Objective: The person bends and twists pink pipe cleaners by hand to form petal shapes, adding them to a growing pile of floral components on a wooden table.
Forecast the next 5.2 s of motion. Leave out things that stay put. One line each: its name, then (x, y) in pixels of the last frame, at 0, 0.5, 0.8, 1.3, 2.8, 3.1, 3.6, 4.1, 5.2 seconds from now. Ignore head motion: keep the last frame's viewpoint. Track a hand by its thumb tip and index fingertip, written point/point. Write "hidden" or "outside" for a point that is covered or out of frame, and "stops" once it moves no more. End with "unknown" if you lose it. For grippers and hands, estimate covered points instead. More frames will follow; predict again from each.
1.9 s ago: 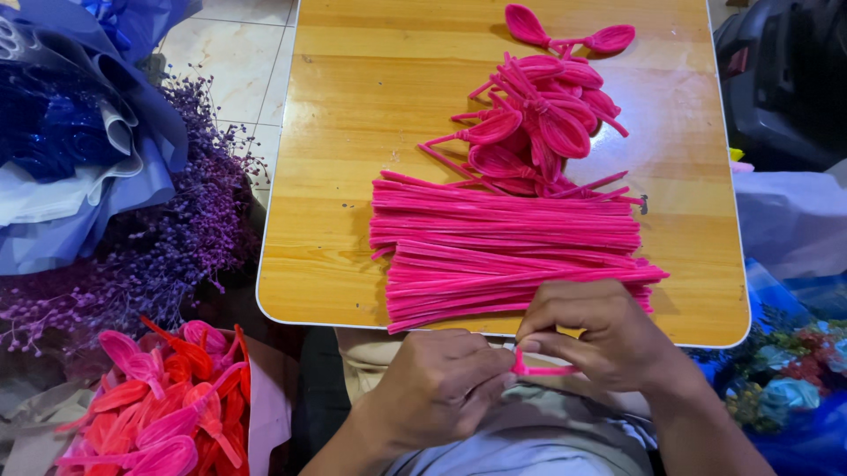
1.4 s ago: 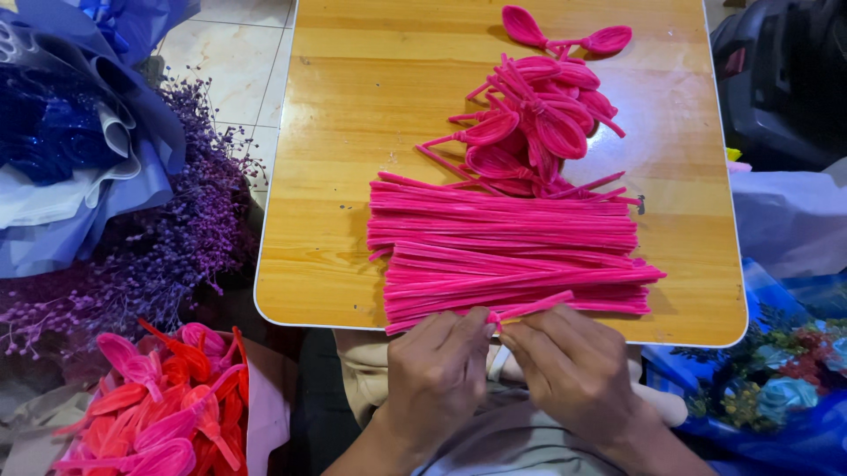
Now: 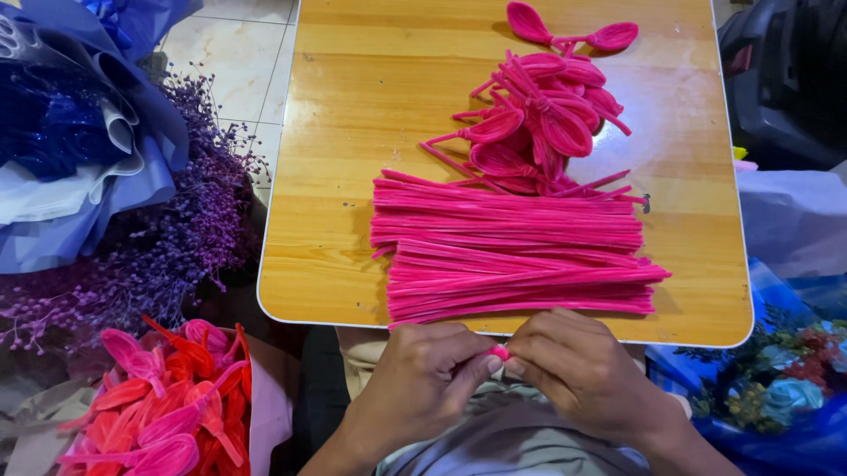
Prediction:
pink pipe cleaner petal: (499, 353) (468, 312) (482, 317) (485, 317) (504, 296) (494, 301) (531, 326) (522, 331) (525, 325)
left hand: (499, 355)/(497, 361) (479, 315)/(464, 282) (490, 320)/(495, 305) (497, 321)/(494, 298) (481, 302)/(482, 303) (487, 320)/(489, 325) (519, 347)/(483, 382) (509, 354)/(502, 390) (506, 351)/(498, 379)
right hand: (503, 362)/(512, 361) (500, 343)/(479, 332) (492, 335)/(479, 342) (488, 336)/(487, 360) (509, 330)/(489, 351) (514, 327)/(504, 311) (504, 337)/(498, 334) (523, 311)/(502, 350) (499, 333)/(501, 327)

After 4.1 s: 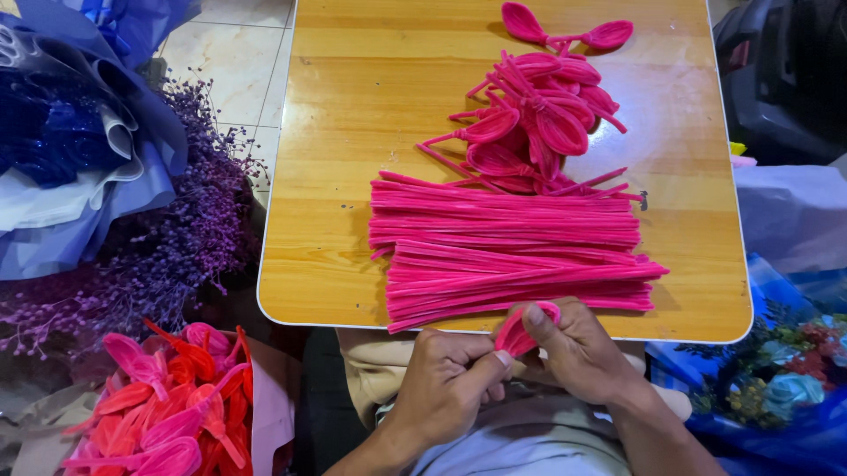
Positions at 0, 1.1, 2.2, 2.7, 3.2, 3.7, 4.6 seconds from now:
pink pipe cleaner petal: (521, 331) (525, 324) (519, 319) (508, 333) (523, 363) (510, 336) (527, 326)
left hand: (508, 354)/(502, 390) (505, 350)/(498, 379) (508, 346)/(508, 380) (520, 329)/(519, 346) (539, 342)/(530, 382) (518, 333)/(519, 360) (527, 351)/(525, 383)
right hand: (521, 311)/(502, 350) (498, 333)/(500, 327) (544, 280)/(510, 296) (511, 329)/(494, 308) (540, 339)/(518, 333) (511, 330)/(494, 309) (524, 299)/(537, 330)

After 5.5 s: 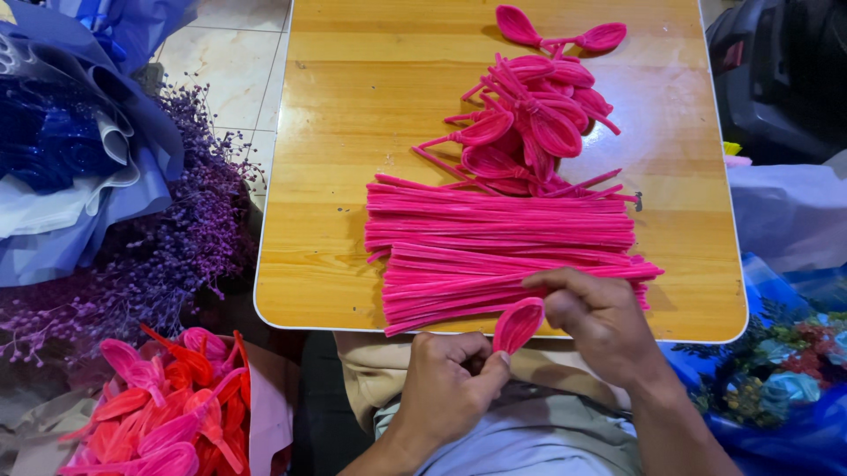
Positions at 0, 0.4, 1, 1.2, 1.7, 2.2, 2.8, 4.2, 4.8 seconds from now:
pink pipe cleaner petal: (517, 327) (543, 273) (579, 101) hidden hidden hidden hidden hidden hidden
pile of pink petals: (531, 118) (531, 118) (531, 118) (518, 112) (487, 88) stops
pink pipe cleaner: hidden hidden hidden hidden hidden hidden hidden (512, 380) (492, 338)
left hand: (504, 357)/(489, 385) (426, 307)/(474, 331) (490, 328)/(492, 339) (501, 329)/(502, 337) (468, 295)/(476, 270) (467, 284)/(476, 276) (374, 274)/(359, 263) (501, 314)/(503, 312) (464, 293)/(469, 297)
right hand: (552, 293)/(527, 289) (570, 248)/(566, 249) (551, 186)/(583, 116) (500, 173)/(517, 103) (479, 148)/(482, 76) (538, 271)/(520, 259) (571, 293)/(556, 273) (506, 343)/(501, 322) (510, 336)/(481, 364)

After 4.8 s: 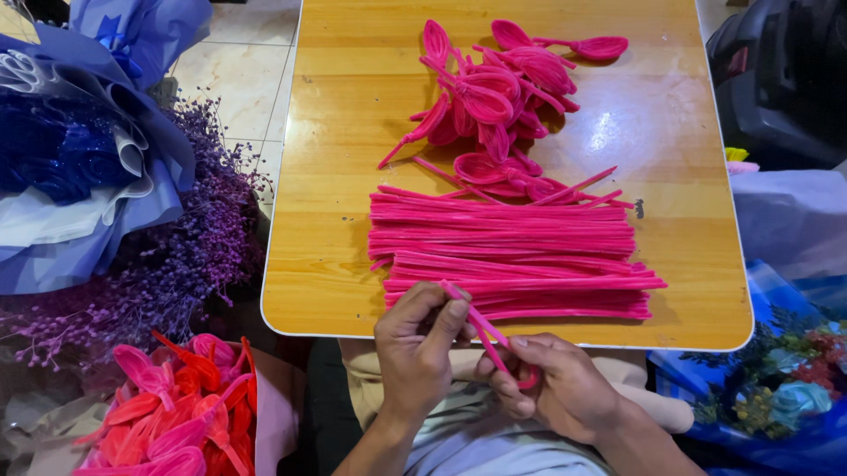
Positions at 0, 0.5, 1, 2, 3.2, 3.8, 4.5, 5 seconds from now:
pink pipe cleaner: (492, 344) (462, 323) (464, 312) (512, 351) (486, 339) (481, 336) (480, 325) (453, 326)
left hand: (464, 298)/(469, 303) (434, 288)/(443, 303) (450, 298)/(453, 296) (516, 362)/(498, 383) (477, 306)/(477, 310) (473, 308)/(485, 309) (477, 303)/(491, 315) (433, 291)/(448, 299)
right hand: (511, 341)/(483, 370) (505, 364)/(482, 377) (513, 361)/(493, 367) (506, 333)/(506, 338) (487, 343)/(485, 356) (488, 352)/(491, 379) (488, 345)/(496, 377) (488, 348)/(493, 364)

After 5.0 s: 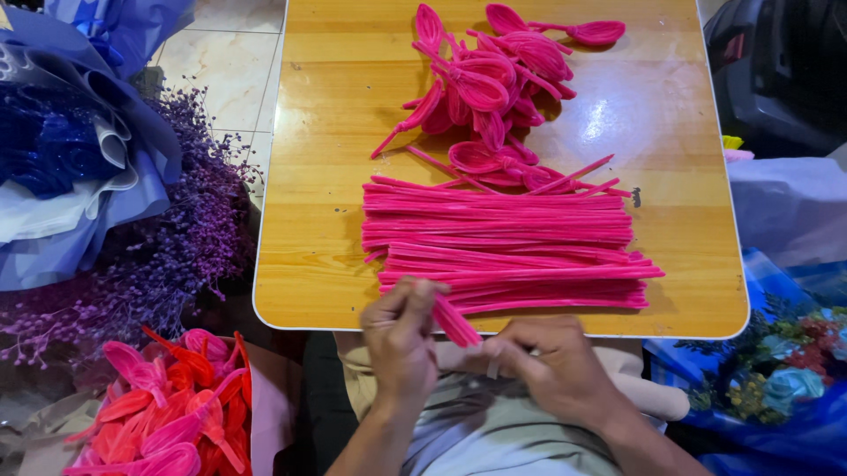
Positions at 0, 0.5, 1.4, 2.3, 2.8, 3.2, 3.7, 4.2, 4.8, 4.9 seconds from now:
pink pipe cleaner: (450, 319) (432, 310) (411, 304) (442, 322) (450, 327) (430, 318) (411, 313) (404, 316) (441, 313) (414, 301)
pink pipe cleaner: hidden hidden (439, 282) (503, 357) (490, 332) (482, 319) (462, 308) (455, 306) (455, 287) (448, 295)
left hand: (429, 283)/(444, 291) (444, 294)/(455, 282) (421, 269)/(427, 269) (476, 298)/(484, 294) (489, 308)/(499, 304) (469, 296)/(480, 298) (446, 288)/(459, 290) (440, 290)/(453, 291) (480, 299)/(481, 316) (459, 285)/(453, 316)
right hand: (486, 340)/(491, 357) (538, 275)/(538, 272) (509, 357)/(500, 339) (521, 336)/(533, 299) (502, 344)/(497, 317) (513, 332)/(481, 341) (511, 344)/(484, 353) (509, 352)/(502, 357) (500, 337)/(496, 352) (497, 342)/(494, 361)

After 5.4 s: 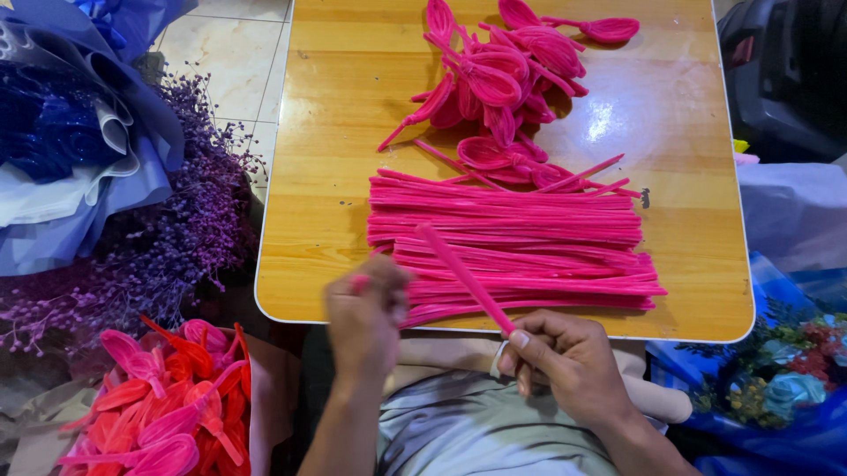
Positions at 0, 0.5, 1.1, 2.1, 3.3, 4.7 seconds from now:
pink pipe cleaner: (361, 287) (463, 323) (477, 337) (437, 309) (435, 303) (484, 322)
pink pipe cleaner: (468, 282) (494, 310) (517, 338) (491, 326) (492, 312) (500, 317)
left hand: (387, 261)/(405, 278) (506, 324)/(487, 346) (516, 348)/(474, 361) (479, 290)/(482, 295) (451, 283)/(488, 282) (488, 296)/(480, 287)
right hand: (512, 336)/(504, 343) (513, 330)/(504, 317) (510, 317)/(511, 322) (491, 328)/(491, 332) (497, 325)/(494, 340) (507, 319)/(507, 302)

